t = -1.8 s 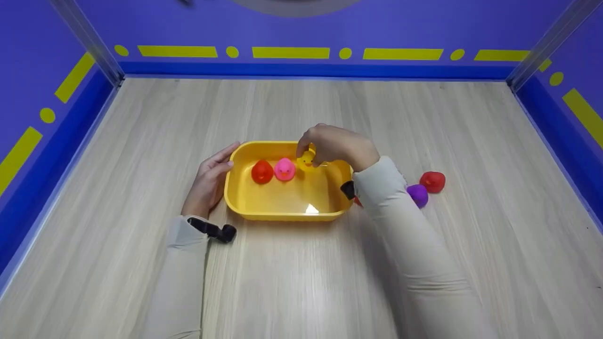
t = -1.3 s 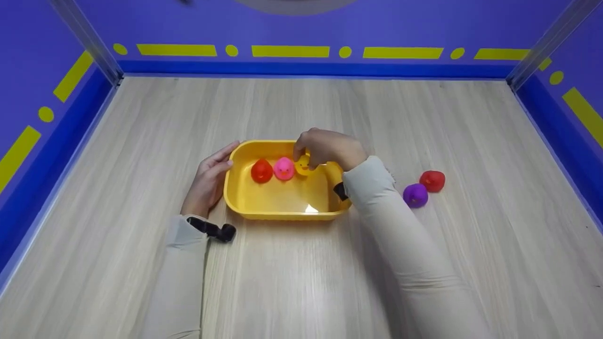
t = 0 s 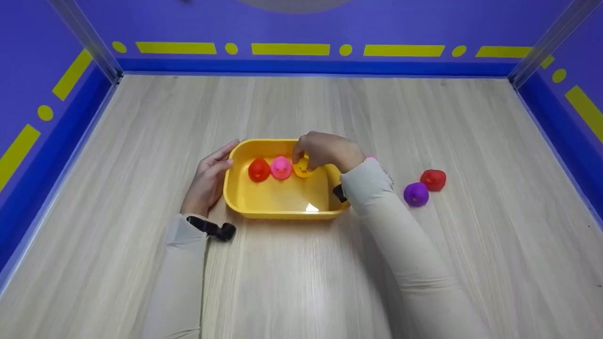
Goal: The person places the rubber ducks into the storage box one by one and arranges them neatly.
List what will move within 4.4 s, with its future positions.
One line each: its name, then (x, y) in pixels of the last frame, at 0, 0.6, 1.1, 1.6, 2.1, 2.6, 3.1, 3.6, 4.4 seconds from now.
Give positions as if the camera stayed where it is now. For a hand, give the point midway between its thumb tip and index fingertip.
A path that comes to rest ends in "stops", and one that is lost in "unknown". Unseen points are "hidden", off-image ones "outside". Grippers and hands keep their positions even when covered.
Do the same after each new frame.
right hand: (307, 171) (307, 169) (312, 163) (323, 158) (341, 156) (360, 159) (371, 166) (371, 172) (369, 174)

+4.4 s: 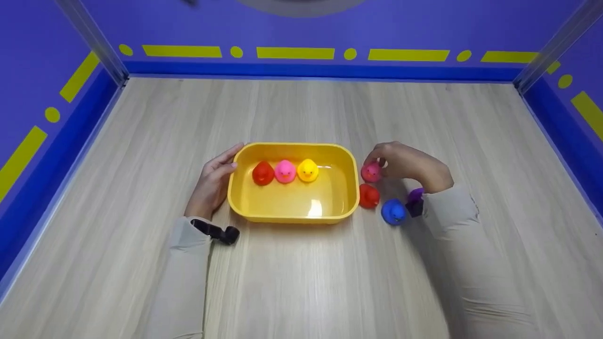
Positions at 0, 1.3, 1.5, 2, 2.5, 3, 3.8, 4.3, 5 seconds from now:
pink rubber duck: (371, 172) (372, 172) (372, 170) (372, 164) (368, 158) (360, 154) (345, 158) (337, 162) (329, 165)
right hand: (373, 178) (375, 177) (374, 175) (374, 170) (370, 166) (364, 163) (349, 165) (341, 167) (335, 170)

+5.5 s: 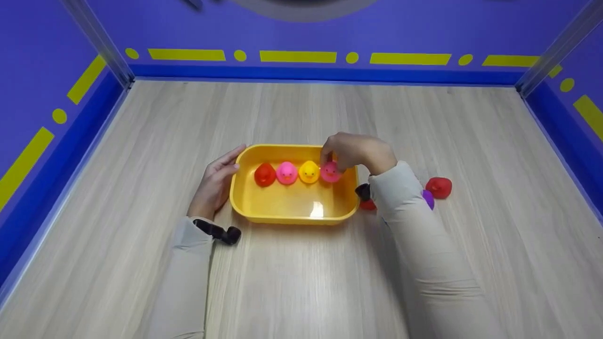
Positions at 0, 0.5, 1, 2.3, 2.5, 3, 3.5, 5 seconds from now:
right hand: (336, 175) (335, 176) (335, 175) (345, 164) (354, 167) (371, 178) (373, 196) (376, 203)

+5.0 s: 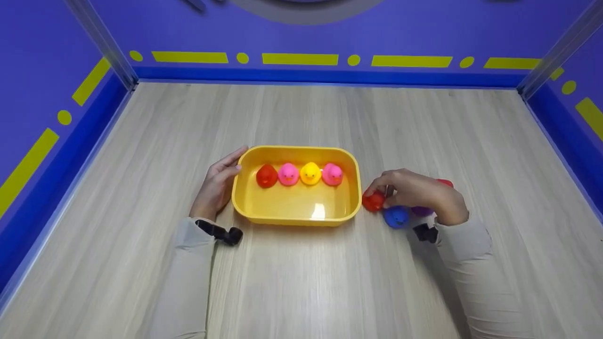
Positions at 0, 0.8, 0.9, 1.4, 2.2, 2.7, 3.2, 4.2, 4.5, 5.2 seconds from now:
red rubber duck: (373, 201) (375, 200) (376, 199) (377, 195) (375, 187) (373, 185) (369, 180) (342, 175) (332, 175) (314, 177)
right hand: (377, 205) (382, 203) (383, 202) (383, 198) (380, 195) (377, 191) (372, 187) (348, 180) (338, 180) (319, 180)

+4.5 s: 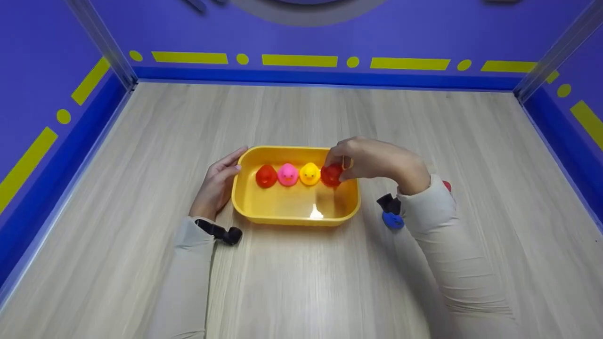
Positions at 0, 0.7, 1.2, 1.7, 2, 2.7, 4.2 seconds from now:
red rubber duck: (332, 175) (314, 177) (298, 178) (287, 183) (281, 187) (270, 195) (269, 196)
right hand: (338, 180) (319, 180) (302, 183) (291, 187) (285, 190) (272, 194) (303, 179)

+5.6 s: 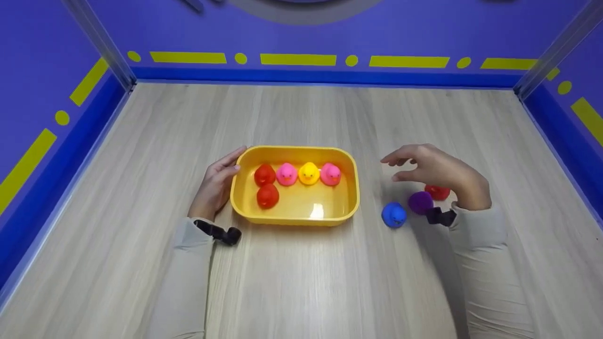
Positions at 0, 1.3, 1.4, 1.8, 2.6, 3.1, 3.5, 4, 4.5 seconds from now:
red rubber duck: (437, 192) (437, 192) (437, 192) (436, 188) (432, 183) (427, 182) (421, 178) (413, 175) (405, 174)
right hand: (390, 175) (436, 183) (436, 184) (438, 187) (437, 184) (435, 184) (429, 180) (418, 179) (408, 179)

